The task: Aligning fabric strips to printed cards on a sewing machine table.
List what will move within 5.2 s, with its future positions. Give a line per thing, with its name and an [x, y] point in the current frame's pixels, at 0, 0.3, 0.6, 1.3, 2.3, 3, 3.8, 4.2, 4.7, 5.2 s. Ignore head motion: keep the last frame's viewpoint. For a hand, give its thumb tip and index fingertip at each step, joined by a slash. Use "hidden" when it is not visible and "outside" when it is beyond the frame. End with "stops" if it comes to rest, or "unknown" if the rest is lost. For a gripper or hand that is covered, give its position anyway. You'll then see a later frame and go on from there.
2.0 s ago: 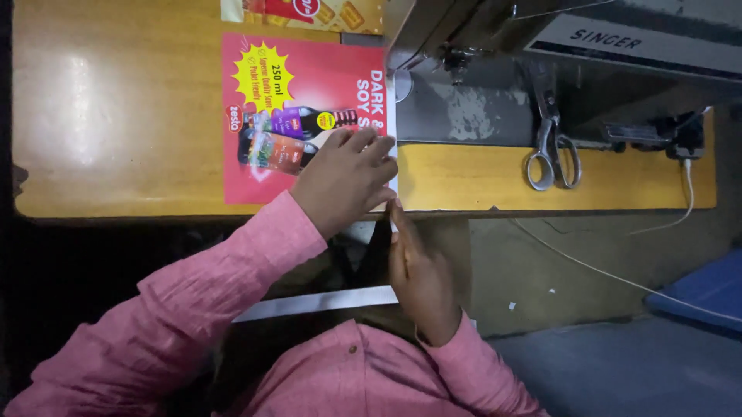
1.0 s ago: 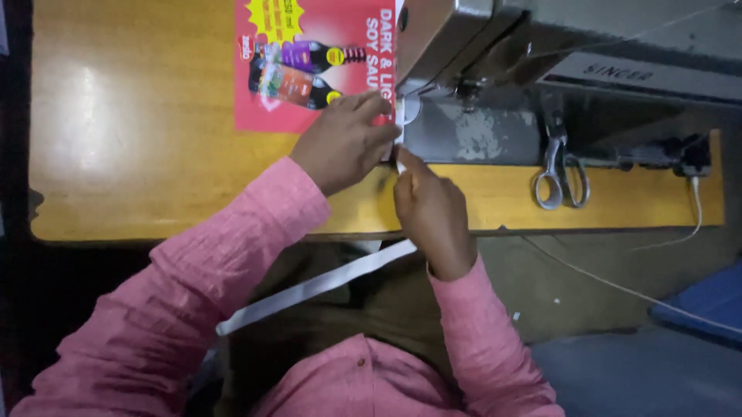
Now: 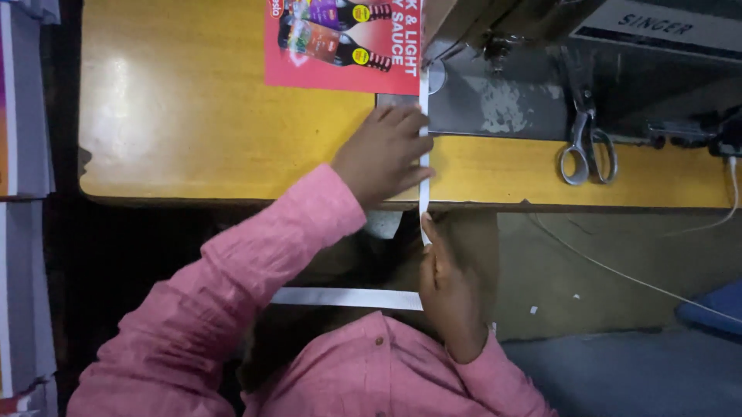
white fabric strip: [424, 191] [425, 197] [425, 185] [425, 153] [425, 109] [425, 117] [426, 110] [425, 110] [427, 107] [421, 130]
metal scissors: [583, 125] [583, 125] [583, 125] [583, 125] [583, 125] [583, 125] [556, 119] [516, 111] [532, 114] [570, 119]
left hand: [435, 173]/[429, 147] [438, 207]/[427, 182] [439, 200]/[427, 177] [431, 179]/[426, 170] [410, 99]/[418, 95] outside [439, 14]/[428, 16] [444, 15]/[425, 20] [432, 2]/[430, 22] [413, 30]/[412, 23]
right hand: [429, 254]/[421, 216] [422, 255]/[421, 222] [425, 248]/[422, 215] [427, 215]/[423, 180] [435, 124]/[424, 102] [495, 130]/[484, 114] [528, 150]/[557, 162] [502, 130]/[517, 115] [531, 110]/[528, 90] [563, 147]/[575, 141]

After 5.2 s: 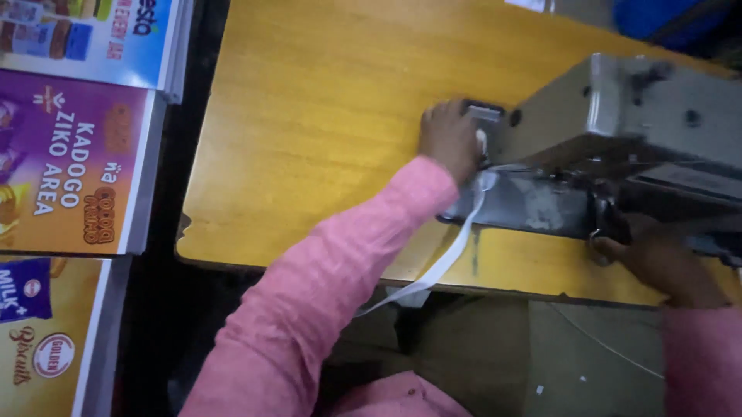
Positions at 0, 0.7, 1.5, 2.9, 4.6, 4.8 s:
white fabric strip: [473, 214] [495, 266] [485, 253] [478, 243] stops
metal scissors: [603, 220] [622, 229] stops
left hand: [476, 134]/[475, 128] outside/[492, 414] [495, 238]/[490, 202] [488, 249]/[482, 221] unknown
right hand: [598, 244]/[608, 240] [497, 287]/[493, 253] [485, 303]/[487, 265] [476, 309]/[476, 275] [470, 312]/[470, 283] [480, 322]/[480, 291]

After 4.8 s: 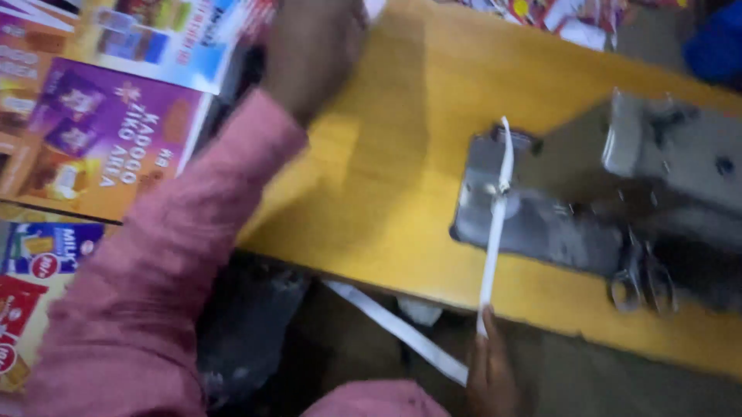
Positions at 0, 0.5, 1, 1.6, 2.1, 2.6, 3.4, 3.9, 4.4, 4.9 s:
white fabric strip: [490, 264] [495, 299] [493, 296] [493, 294] [496, 300] [492, 293] [486, 289] [487, 292] [486, 284] [487, 271]
red and white tomato paste sachet card: [371, 9] [431, 254] [422, 259] [421, 266] [427, 261] [423, 252] [423, 240] [429, 219] [427, 213] [431, 196]
left hand: [351, 23]/[359, 28] [480, 340]/[478, 318] [474, 346]/[469, 322] [477, 351]/[471, 324] [485, 302]/[482, 276] [486, 265]/[489, 247] [500, 278]/[495, 244] [496, 251]/[491, 229] [492, 282]/[489, 258] [470, 268]/[486, 267]
right hand: [482, 342]/[487, 310] [496, 338]/[492, 302] [500, 339]/[498, 303] [503, 339]/[500, 300] [502, 340]/[499, 299] [485, 338]/[491, 305] [482, 333]/[485, 300] [485, 329]/[492, 294] [487, 337]/[485, 299] [486, 303]/[483, 277]

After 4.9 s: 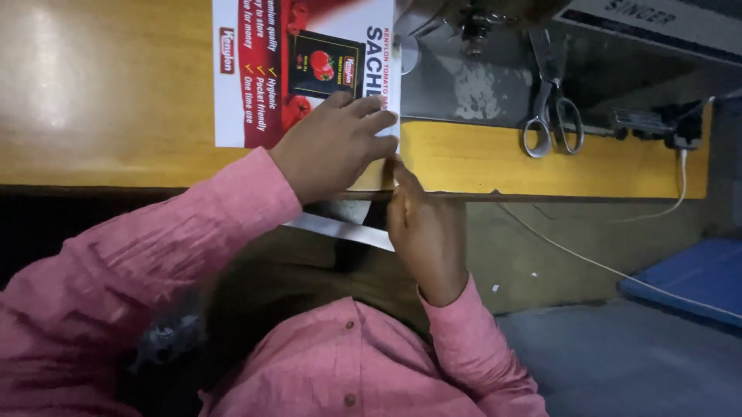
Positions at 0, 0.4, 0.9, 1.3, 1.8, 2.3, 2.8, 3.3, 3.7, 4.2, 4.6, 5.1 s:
white fabric strip: [395, 151] [398, 119] [397, 74] [399, 108] [401, 136] [397, 143] [403, 183] [408, 187] [405, 184] [399, 173] [399, 163] [400, 161]
red and white tomato paste sachet card: [307, 66] [307, 15] outside outside stops
blue and yellow Zesta jam card: hidden hidden hidden hidden outside [103, 40] [304, 150] [317, 152] [319, 168] [311, 161] [311, 149] [312, 118]
left hand: [375, 152]/[395, 147] [380, 109]/[385, 105] [380, 79]/[389, 69] [376, 84]/[379, 80] outside unknown
right hand: [398, 187]/[392, 159] [407, 148]/[397, 120] [404, 97]/[392, 87] [407, 165]/[400, 135] [407, 226]/[409, 187] [403, 226]/[407, 190] [421, 221]/[417, 185] [420, 229]/[417, 188] [406, 231]/[410, 194] [395, 233]/[395, 198] [399, 221]/[397, 189] [403, 205]/[404, 171]

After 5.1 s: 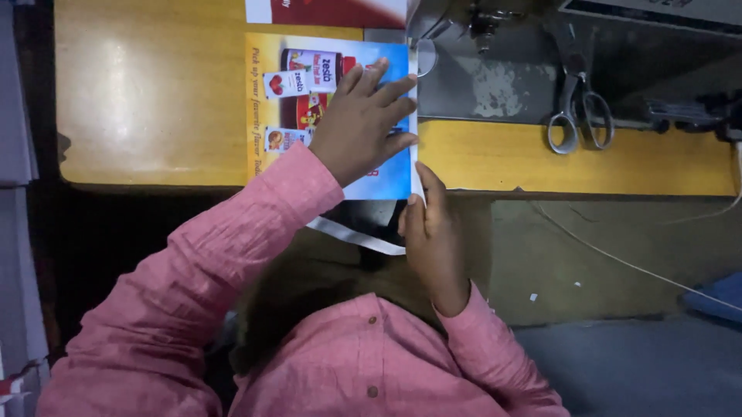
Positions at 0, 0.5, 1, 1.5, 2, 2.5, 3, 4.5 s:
white fabric strip: [414, 156] [413, 166] [411, 158] [412, 128] [411, 106] [415, 173] [412, 168] [407, 144]
blue and yellow Zesta jam card: [330, 118] [326, 110] [322, 88] [324, 42] [322, 32] [326, 49] [323, 55] [323, 27]
left hand: [416, 135]/[414, 107] [419, 157]/[413, 127] [411, 171]/[410, 152] [396, 120]/[406, 114] [399, 94]/[405, 84] [418, 126]/[415, 104] [422, 113]/[417, 95] [385, 146]/[387, 112]
right hand: [415, 198]/[418, 166] [412, 229]/[413, 189] [417, 214]/[411, 176] [420, 158]/[409, 128] [417, 127]/[408, 103] [418, 209]/[421, 176] [409, 220]/[418, 183] [409, 230]/[412, 195]

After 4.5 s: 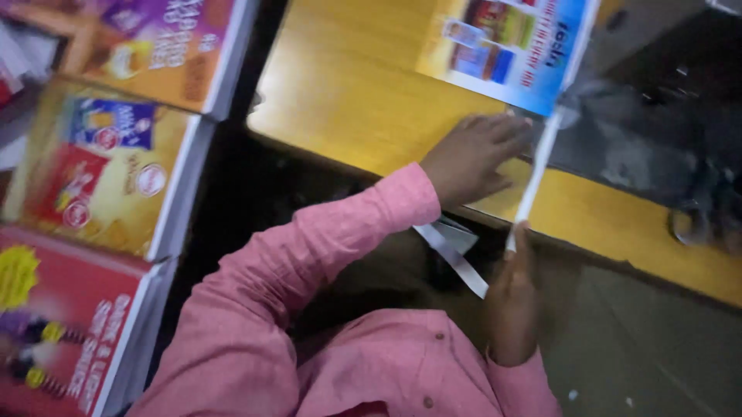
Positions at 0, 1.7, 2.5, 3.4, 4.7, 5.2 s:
white fabric strip: [534, 180] [534, 189] [530, 213] [527, 208] [535, 195] [543, 167]
purple Kadogo cocoa card: [145, 41] [464, 182] [467, 172] [470, 158] [491, 109] [501, 76]
left hand: [510, 176]/[524, 146] [529, 234]/[516, 229] [528, 190]/[542, 164] [534, 202]/[534, 177] [533, 204]/[532, 188] [532, 168]/[536, 166]
right hand: [510, 258]/[522, 227] [528, 261]/[523, 235] [514, 260]/[529, 229] [513, 248]/[527, 218] [525, 238]/[527, 206] [543, 197]/[540, 172]

